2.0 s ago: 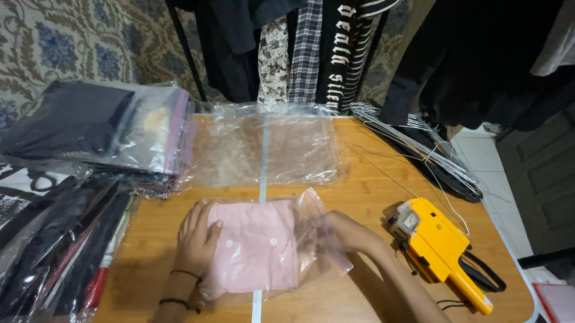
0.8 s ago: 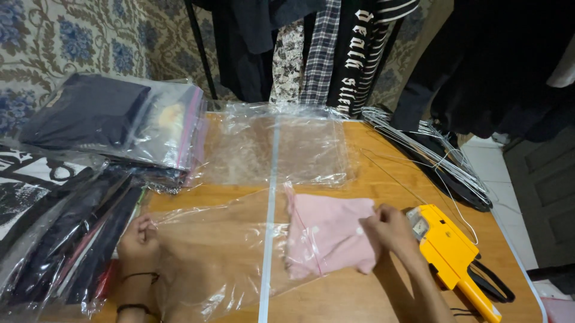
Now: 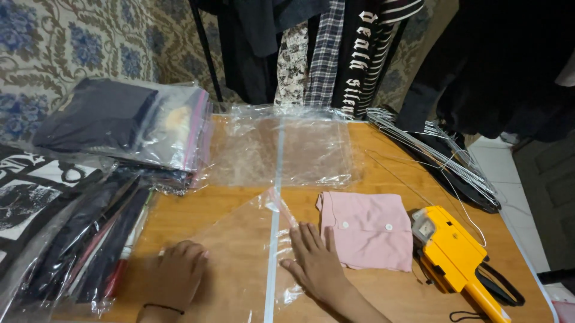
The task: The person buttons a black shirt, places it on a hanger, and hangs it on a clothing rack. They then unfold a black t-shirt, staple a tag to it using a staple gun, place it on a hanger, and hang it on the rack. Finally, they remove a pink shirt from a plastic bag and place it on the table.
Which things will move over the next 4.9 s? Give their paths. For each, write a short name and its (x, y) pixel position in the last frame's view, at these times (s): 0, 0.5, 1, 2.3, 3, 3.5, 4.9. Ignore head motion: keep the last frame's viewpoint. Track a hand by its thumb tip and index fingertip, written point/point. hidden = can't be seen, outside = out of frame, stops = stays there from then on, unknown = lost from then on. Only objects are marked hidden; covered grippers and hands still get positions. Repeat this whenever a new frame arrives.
clear plastic bag with pink zip strip: (234, 265) (213, 278) (208, 277) (208, 278) (215, 278) (214, 275) (242, 241)
left hand: (204, 257)/(200, 250) (244, 234)/(241, 211) (237, 222)/(238, 203) (247, 212)/(235, 202) (246, 214)/(231, 210) (241, 209)/(221, 187) (215, 278)/(196, 252)
right hand: (285, 262)/(296, 229) (273, 263)/(274, 230) (239, 229)/(244, 213) (268, 265)/(273, 239) (293, 293)/(296, 258) (282, 271)/(295, 249) (196, 270)/(190, 242)

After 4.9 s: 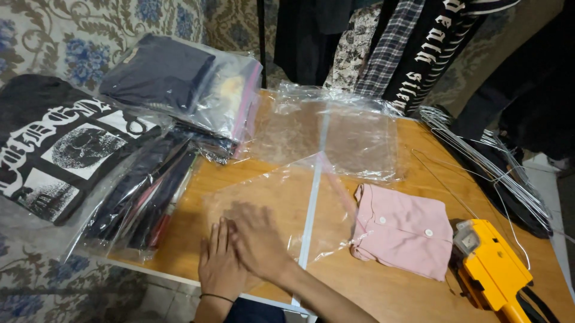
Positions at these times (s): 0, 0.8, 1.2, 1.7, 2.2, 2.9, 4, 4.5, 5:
clear plastic bag with pink zip strip: (279, 220) (277, 209) (273, 212) (274, 217) (264, 225) (268, 225) (310, 154) (326, 147) (337, 135)
left hand: (247, 251)/(232, 223) (229, 238)/(222, 210) (232, 240)/(222, 209) (254, 263)/(235, 235) (246, 273)/(230, 242) (253, 246)/(248, 209) (319, 120)/(314, 92) (292, 177)/(282, 155) (299, 174)/(290, 155)
right hand: (235, 240)/(231, 212) (251, 252)/(244, 239) (250, 306)/(240, 272) (259, 262)/(255, 229) (303, 222)/(308, 196) (338, 213)/(341, 205) (364, 134)/(359, 136) (389, 134)/(385, 133) (402, 138)/(401, 137)

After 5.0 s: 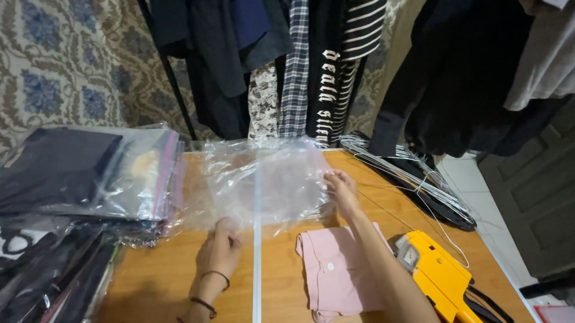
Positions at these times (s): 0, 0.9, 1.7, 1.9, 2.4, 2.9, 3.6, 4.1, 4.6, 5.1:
pink buttoned shirt: (348, 270) (348, 270) (348, 270) (349, 271) (304, 295) (269, 303) (218, 320) (206, 308) (217, 309) (276, 304)
left hand: (236, 237)/(224, 219) (243, 201)/(230, 180) (267, 233)/(276, 228) (282, 258)/(288, 255) (263, 283)/(270, 267) (219, 282)/(222, 276) (176, 283)/(181, 278) (197, 254)/(205, 251) (171, 270)/(178, 269) (308, 232)/(312, 230)
right hand: (329, 175)/(328, 173) (298, 205)/(304, 185) (313, 245)/(312, 223) (311, 287)/(319, 255) outside/(266, 289) outside/(238, 322) outside outside outside (352, 295)/(342, 283)

